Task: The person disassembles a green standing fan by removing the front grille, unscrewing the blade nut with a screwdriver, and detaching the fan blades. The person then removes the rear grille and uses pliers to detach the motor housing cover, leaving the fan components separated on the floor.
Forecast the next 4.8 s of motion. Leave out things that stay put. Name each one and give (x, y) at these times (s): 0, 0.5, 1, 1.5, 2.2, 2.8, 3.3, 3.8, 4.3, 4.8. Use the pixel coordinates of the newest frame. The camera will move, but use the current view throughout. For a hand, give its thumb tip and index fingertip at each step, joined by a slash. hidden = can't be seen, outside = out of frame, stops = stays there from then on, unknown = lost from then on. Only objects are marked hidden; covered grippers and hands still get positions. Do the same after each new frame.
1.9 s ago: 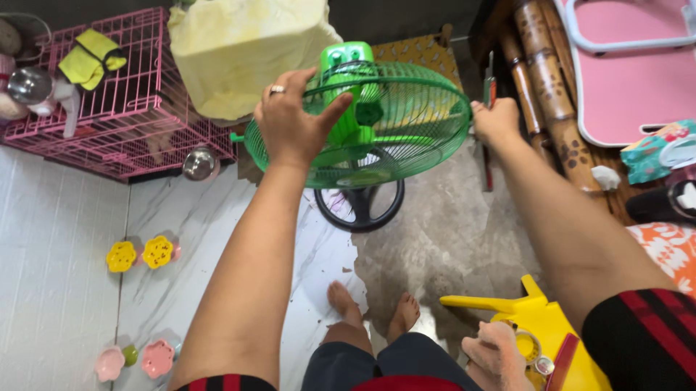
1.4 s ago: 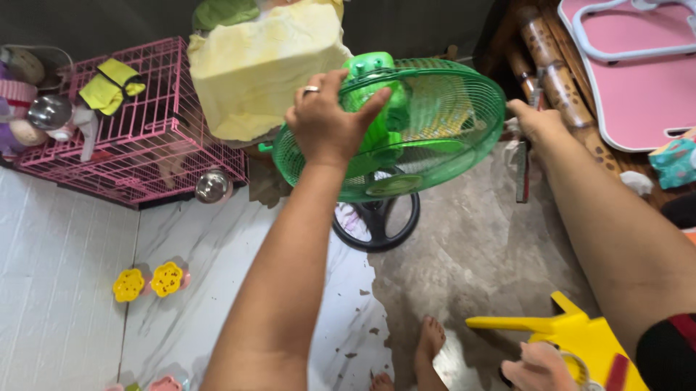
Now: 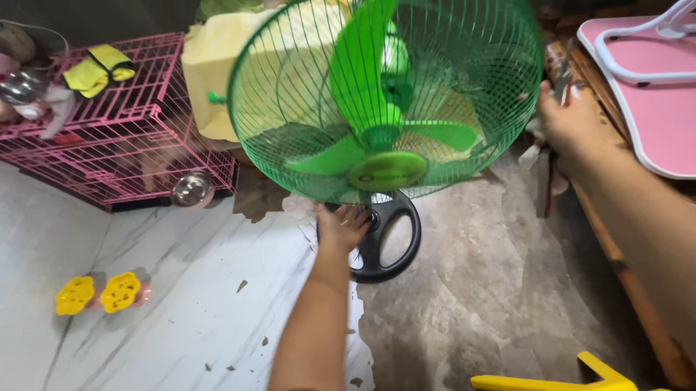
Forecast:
green front fan grille: (387, 169) (380, 165) (385, 130) (398, 162) (382, 179) (371, 192) (362, 232) (402, 286) (398, 299) (361, 289)
red-handled screwdriver and pliers: (552, 136) (539, 148) (529, 145) (554, 156) (538, 163) (528, 171) (551, 178) (619, 183) (603, 233) (512, 267)
crumpled white wipe: (535, 141) (519, 158) (521, 147) (540, 158) (519, 177) (507, 189) (520, 198) (567, 233) (576, 240) (465, 268)
green standing fan with rear grille: (386, 76) (386, 77) (389, 64) (395, 63) (383, 85) (381, 90) (367, 105) stops
left hand: (314, 200)/(351, 202) (384, 173)/(417, 165) (428, 152)/(437, 159) (314, 161)/(336, 160) (312, 153)/(321, 157) (270, 148)/(295, 153) (231, 178)/(276, 160) (318, 252)/(333, 229) (284, 250)/(301, 235) (284, 291)/(287, 260)
right hand: (538, 86)/(539, 98) (529, 91)/(526, 98) (543, 84)/(535, 99) (537, 96)/(528, 110) (545, 111)/(537, 129) (539, 119)/(530, 141) (573, 123)/(551, 150) (577, 178)/(554, 181) (573, 194)/(568, 197) (471, 252)/(484, 247)

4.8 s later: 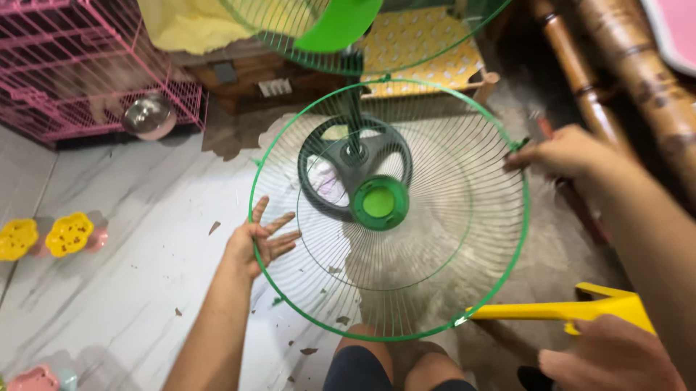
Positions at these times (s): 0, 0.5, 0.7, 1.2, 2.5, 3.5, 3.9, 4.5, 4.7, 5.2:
green front fan grille: (380, 203) (298, 223) (275, 234) (259, 219) stops
green three-blade fan propeller: (339, 22) (339, 22) (339, 22) (339, 22) outside outside outside outside outside outside
red-handled screwdriver and pliers: (568, 182) (434, 215) (418, 210) (406, 187) outside outside outside outside outside outside
crumpled white wipe: (511, 183) (427, 222) (415, 217) (410, 196) outside (431, 62) (457, 53) hidden hidden hidden
left hand: (264, 232)/(265, 197) (263, 287)/(249, 279) (261, 294)/(265, 288) (345, 227)/(346, 222) outside outside outside outside outside outside
right hand: (512, 168)/(526, 165) (414, 194)/(411, 192) (405, 195)/(406, 192) (405, 175)/(403, 166) outside outside/(409, 4) outside/(423, 2) outside outside outside

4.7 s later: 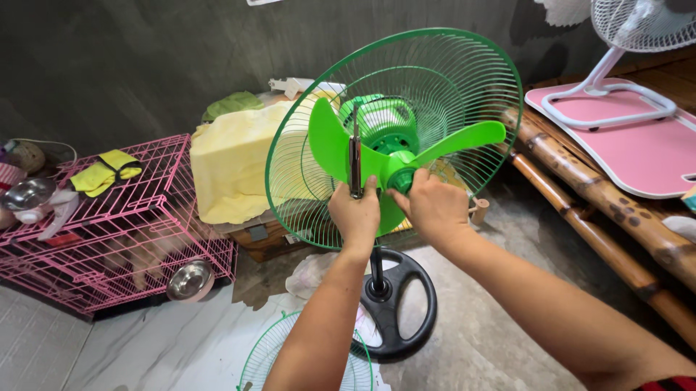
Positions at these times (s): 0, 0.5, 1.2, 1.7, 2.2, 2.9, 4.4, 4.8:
red-handled screwdriver and pliers: (355, 163) (358, 155) (379, 155) (405, 163) stops
crumpled white wipe: hidden hidden (431, 240) (414, 221) (453, 224) (443, 215) hidden hidden
left hand: (372, 175)/(363, 178) (377, 173)/(369, 177) (388, 172)/(379, 161) (388, 185)/(384, 158) (392, 181)/(392, 159) (394, 174)/(388, 156) (400, 178)/(389, 161) (402, 173)/(389, 171)
right hand: (389, 195)/(422, 187) (392, 187)/(419, 194) (398, 178)/(412, 203) (405, 177)/(402, 203) (395, 187)/(412, 197) (408, 175)/(399, 196) (396, 192)/(427, 201) (400, 188)/(425, 189)

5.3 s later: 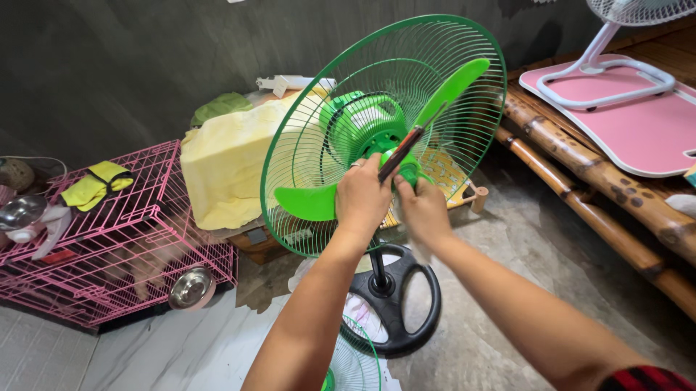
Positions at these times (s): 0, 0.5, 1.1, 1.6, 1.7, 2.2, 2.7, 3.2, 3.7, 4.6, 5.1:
green three-blade fan propeller: (403, 166) (407, 166) (406, 160) (406, 161) (406, 160) (406, 158) (397, 170) (397, 170) (397, 170) (397, 170) (394, 180)
green blade nut: (408, 175) (411, 174) (408, 170) (410, 170) (409, 169) (406, 167) (396, 183) (396, 183) (396, 183) (396, 183) (399, 193)
red-handled screwdriver and pliers: (401, 153) (398, 157) (393, 153) (392, 153) (391, 153) (388, 152) (392, 253) (407, 312) (426, 367) (423, 377) (423, 377)
crumpled white wipe: (419, 248) (448, 206) (444, 213) (445, 203) (443, 204) (430, 214) (425, 260) (427, 358) (436, 348) (434, 385) (434, 385)
left hand: (396, 169)/(384, 165) (397, 172)/(388, 166) (394, 166)/(385, 155) (394, 165)/(386, 148) (393, 165)/(390, 144) (391, 163)/(388, 147) (378, 250)/(375, 233) (413, 320)/(411, 312) (410, 349)/(397, 330) (358, 192)/(347, 178) (383, 171)/(382, 169)
right hand: (399, 179)/(404, 194) (407, 174)/(403, 196) (395, 185)/(406, 188) (411, 165)/(400, 192) (406, 167)/(402, 187) (399, 170)/(405, 193) (416, 215)/(410, 242) (406, 309)/(409, 309) (417, 357)/(414, 359) (391, 208)/(414, 182) (400, 175)/(392, 214)

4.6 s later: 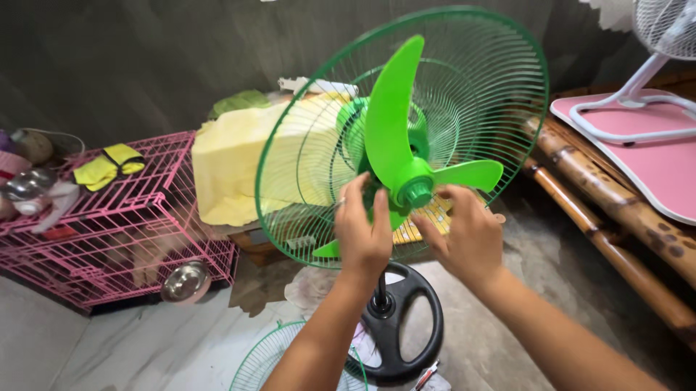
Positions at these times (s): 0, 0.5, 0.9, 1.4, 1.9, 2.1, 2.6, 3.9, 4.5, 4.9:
green three-blade fan propeller: (410, 182) (418, 190) (428, 177) (427, 174) (428, 185) (432, 183) (434, 184) stops
green blade nut: (418, 194) (425, 202) (434, 187) (432, 186) (436, 194) (437, 193) (437, 196) (443, 196) stops
left hand: (382, 194)/(371, 179) (411, 175)/(408, 174) (420, 173)/(415, 169) (421, 170)/(414, 164) (422, 177)/(415, 171) (423, 177)/(417, 173) (424, 176)/(417, 171) (428, 174)/(419, 167) stops
right hand: (416, 216)/(443, 190) (427, 182)/(414, 225) (421, 191)/(431, 218) (415, 202)/(452, 210) (420, 207)/(451, 197) (418, 201)/(449, 199) (454, 184)/(432, 212) (434, 210)/(464, 188) (430, 213)/(462, 194) (454, 197)/(439, 211)

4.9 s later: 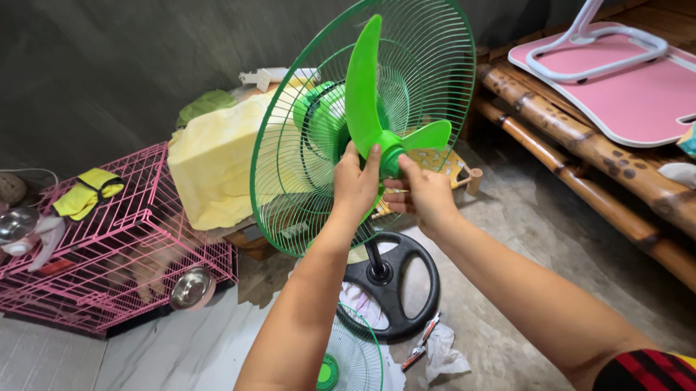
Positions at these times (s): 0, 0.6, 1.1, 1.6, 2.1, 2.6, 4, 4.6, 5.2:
green three-blade fan propeller: (388, 151) (382, 149) (384, 151) (380, 151) (433, 181) (457, 256) (465, 306) stops
green blade nut: (395, 161) (415, 179) (396, 163) (394, 161) (449, 193) (467, 264) (485, 337) (478, 331) (459, 315)
green standing fan with rear grille: (335, 119) (335, 119) (332, 114) (333, 114) (347, 128) (367, 237) stops
left hand: (377, 145)/(373, 140) (377, 155)/(367, 144) (354, 152)/(358, 131) (360, 143)/(366, 109) (365, 156)/(370, 133) (412, 259)/(412, 245) (419, 376)/(408, 360) (411, 356)/(399, 341) (342, 208)/(347, 187)
right hand: (405, 159)/(395, 174) (430, 172)/(415, 166) (362, 180)/(399, 119) (365, 177)/(392, 126) (413, 200)/(441, 158) (443, 267)/(468, 241) (477, 332)/(489, 318) (472, 322)/(476, 307) (368, 174)/(391, 136)

